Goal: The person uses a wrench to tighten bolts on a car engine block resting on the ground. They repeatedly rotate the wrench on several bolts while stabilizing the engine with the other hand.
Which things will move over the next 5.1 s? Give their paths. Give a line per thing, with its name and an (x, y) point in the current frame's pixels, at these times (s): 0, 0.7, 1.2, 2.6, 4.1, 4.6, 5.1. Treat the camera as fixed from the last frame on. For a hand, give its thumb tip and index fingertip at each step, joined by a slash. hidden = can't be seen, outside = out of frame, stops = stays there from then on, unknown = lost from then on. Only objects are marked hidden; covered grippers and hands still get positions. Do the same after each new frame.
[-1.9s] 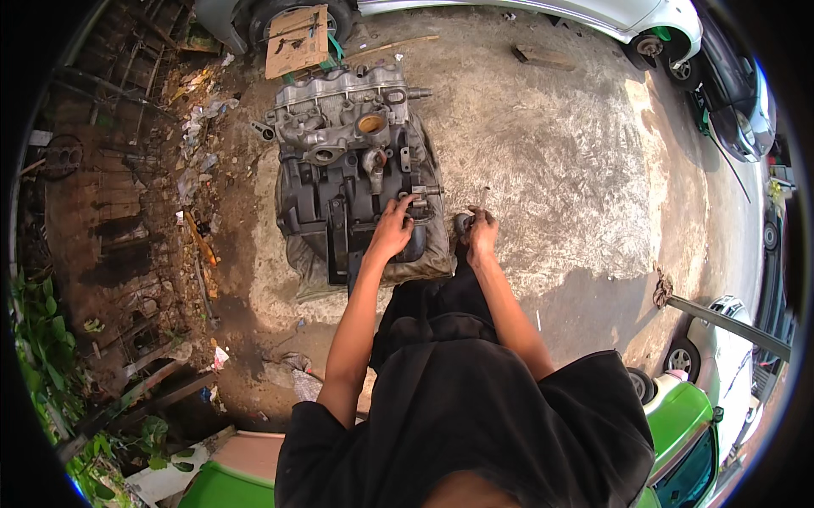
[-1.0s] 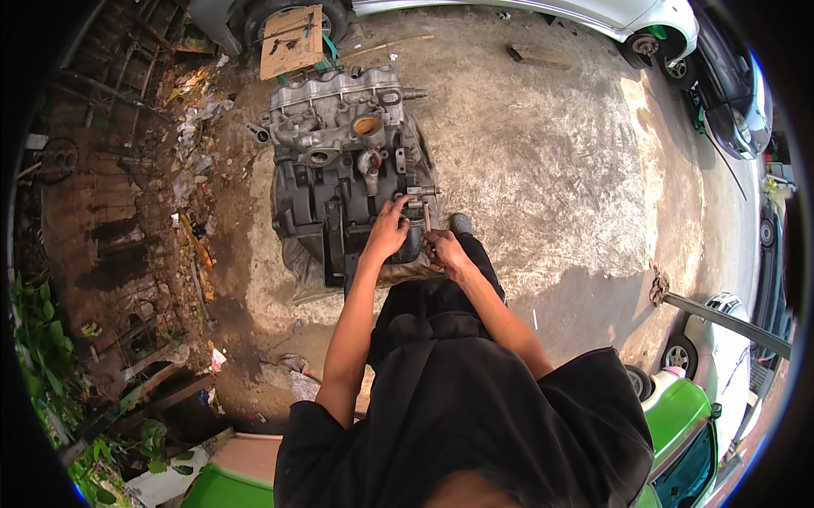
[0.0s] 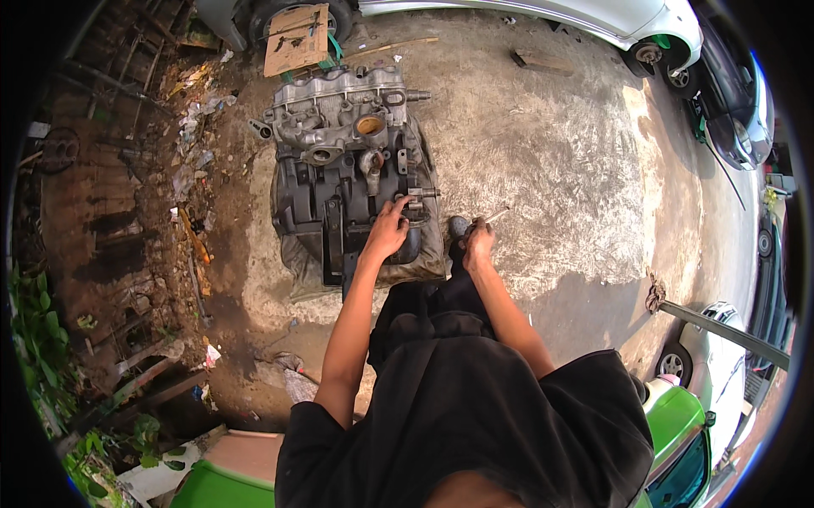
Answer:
left hand: (404, 220)/(411, 196) (425, 211)/(421, 209) (420, 209)/(422, 202) (416, 208)/(420, 201) (420, 214)/(420, 213) (419, 207)/(414, 205) (417, 208)/(414, 205)
right hand: (468, 217)/(463, 222) (475, 219)/(470, 226) (482, 221)/(476, 226) (494, 222)/(488, 229) (496, 222)/(489, 230) stops

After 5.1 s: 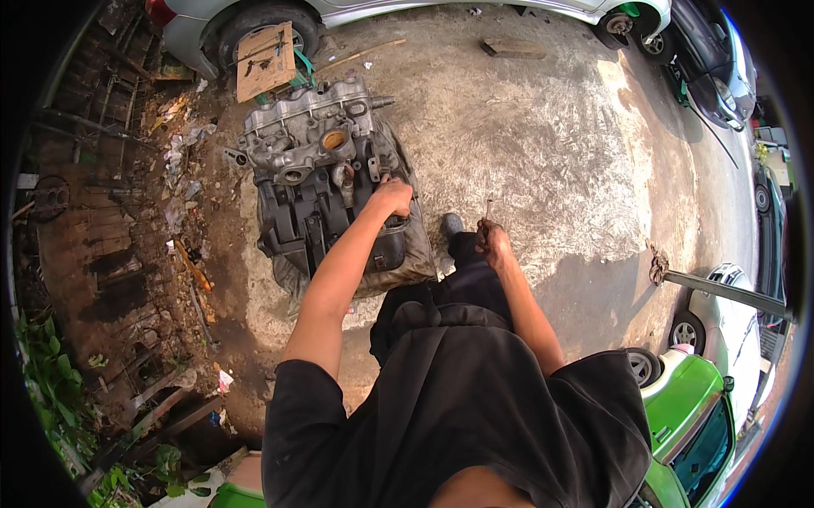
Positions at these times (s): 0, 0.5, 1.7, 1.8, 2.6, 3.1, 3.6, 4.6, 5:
metal wrench: (487, 217) (488, 217) (491, 213) (491, 213) (492, 213) (488, 211) (455, 211) (416, 228) (412, 226)
left hand: (399, 213)/(395, 210) (400, 213)/(394, 211) (396, 213)/(395, 209) (397, 213)/(395, 209) (393, 212)/(391, 209) (395, 213)/(393, 210) (395, 205)/(395, 187) (379, 225)/(376, 215) (379, 225)/(377, 217)
right hand: (485, 217)/(478, 226) (484, 216)/(478, 225) (487, 213)/(482, 220) (488, 212)/(482, 220) (487, 214)/(483, 220) (485, 211)/(479, 219) (458, 224)/(458, 216) (416, 238)/(416, 227) (414, 242)/(418, 234)

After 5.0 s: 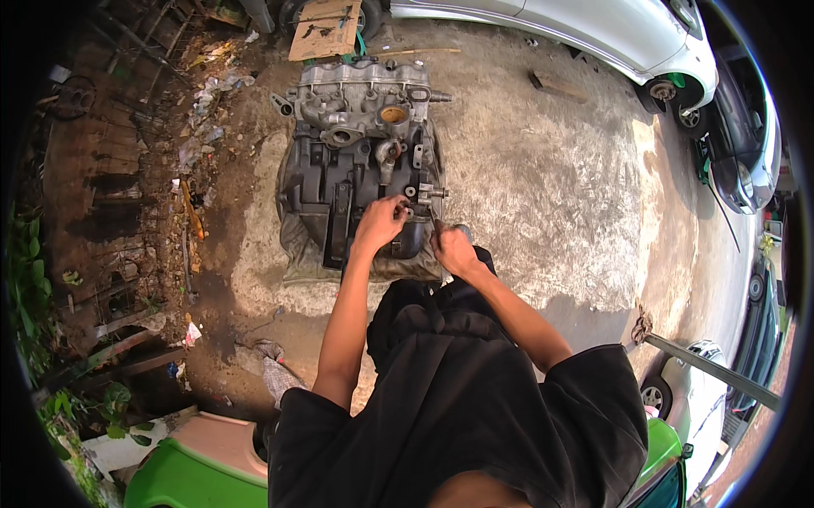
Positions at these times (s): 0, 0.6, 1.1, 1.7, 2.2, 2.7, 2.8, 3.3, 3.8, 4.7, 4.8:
metal wrench: (435, 222) (443, 187) (439, 196) (438, 201) (461, 214) (442, 219) (441, 226) (439, 221) (436, 196) (449, 182) (453, 198)
right hand: (433, 238)/(438, 231) (439, 176)/(442, 192) (432, 181)/(437, 193) (435, 190)/(438, 189) (455, 212)/(455, 212) (440, 222)/(440, 213) (437, 227)/(437, 217) (435, 220)/(436, 211) (435, 181)/(435, 187) (442, 180)/(443, 187) (447, 193)/(445, 196)

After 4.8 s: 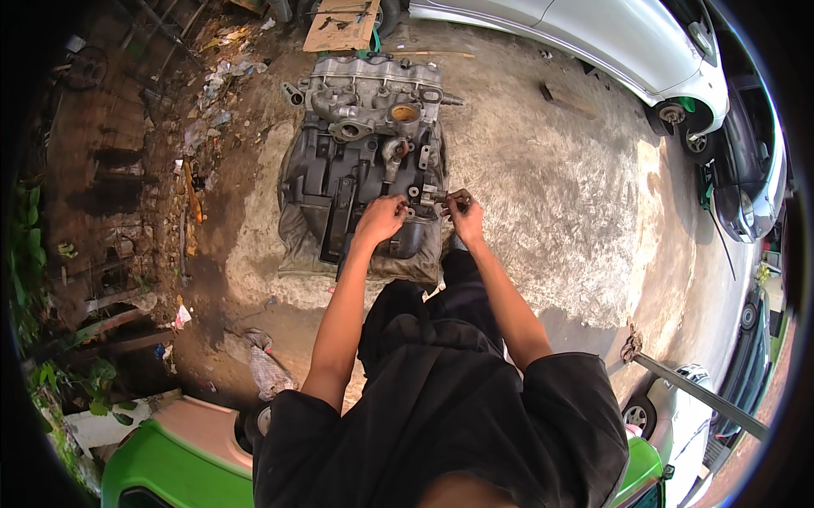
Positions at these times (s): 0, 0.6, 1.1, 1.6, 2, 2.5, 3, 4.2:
metal wrench: (455, 202) (439, 227) (439, 228) (442, 189) (455, 185) (449, 224) (435, 233) (457, 194)
right hand: (449, 197)/(448, 200) (440, 235)/(437, 221) (434, 227)/(436, 218) (438, 180)/(440, 176) (449, 188)/(454, 186) (445, 225)/(445, 217) (432, 235)/(434, 228) (454, 193)/(456, 190)

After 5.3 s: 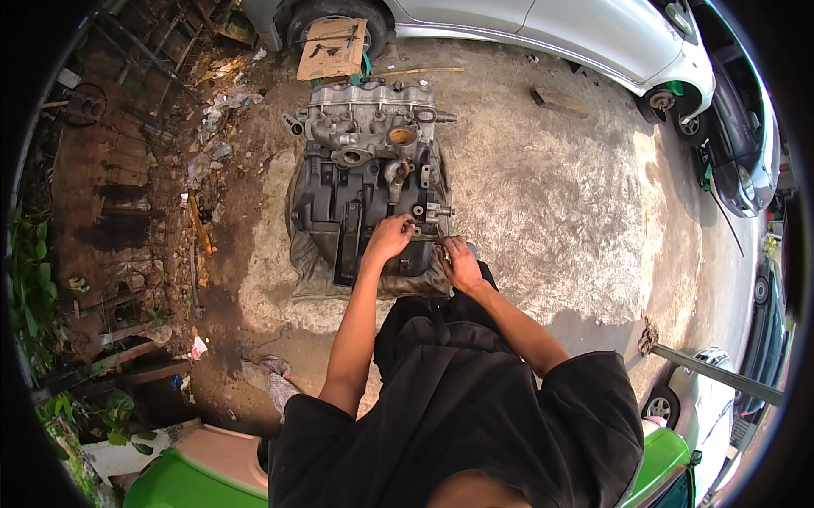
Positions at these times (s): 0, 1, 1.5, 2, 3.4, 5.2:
metal wrench: (444, 245) (457, 205) (456, 241) (450, 249) (447, 252) (461, 208)
right hand: (441, 252)/(441, 243) (452, 206)/(462, 192) (456, 243)/(453, 234) (446, 251)/(447, 239) (443, 262)/(444, 246) (453, 206)/(458, 202)

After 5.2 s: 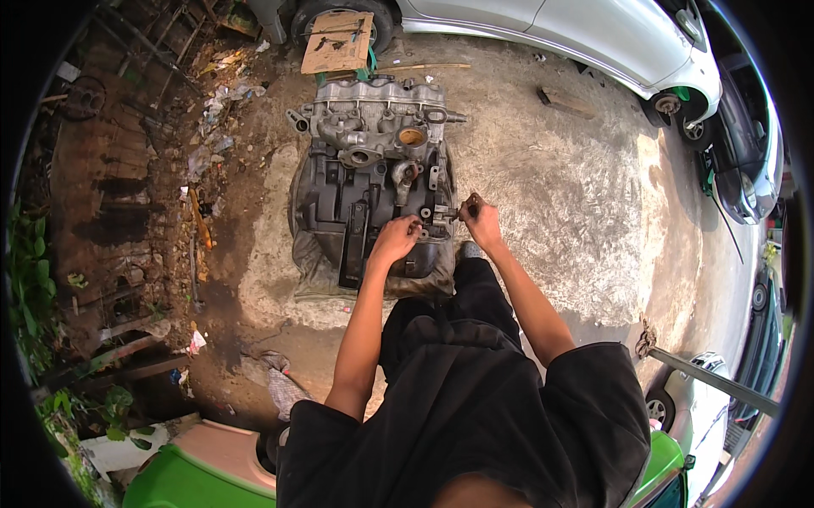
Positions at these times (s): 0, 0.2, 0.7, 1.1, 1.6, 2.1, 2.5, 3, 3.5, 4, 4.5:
metal wrench: (468, 210) (464, 228) (455, 245) (450, 252) (451, 250) (453, 252) (453, 245) (460, 216) (450, 203) (466, 227) (460, 243)
right hand: (460, 207)/(465, 204) (465, 229)/(467, 227) (456, 250)/(453, 238) (448, 258)/(448, 240) (451, 258)/(450, 244) (451, 259)/(450, 244) (449, 255)/(450, 241) (453, 213)/(455, 213) (450, 200)/(456, 201) (466, 229)/(465, 227) (459, 244)/(459, 237)

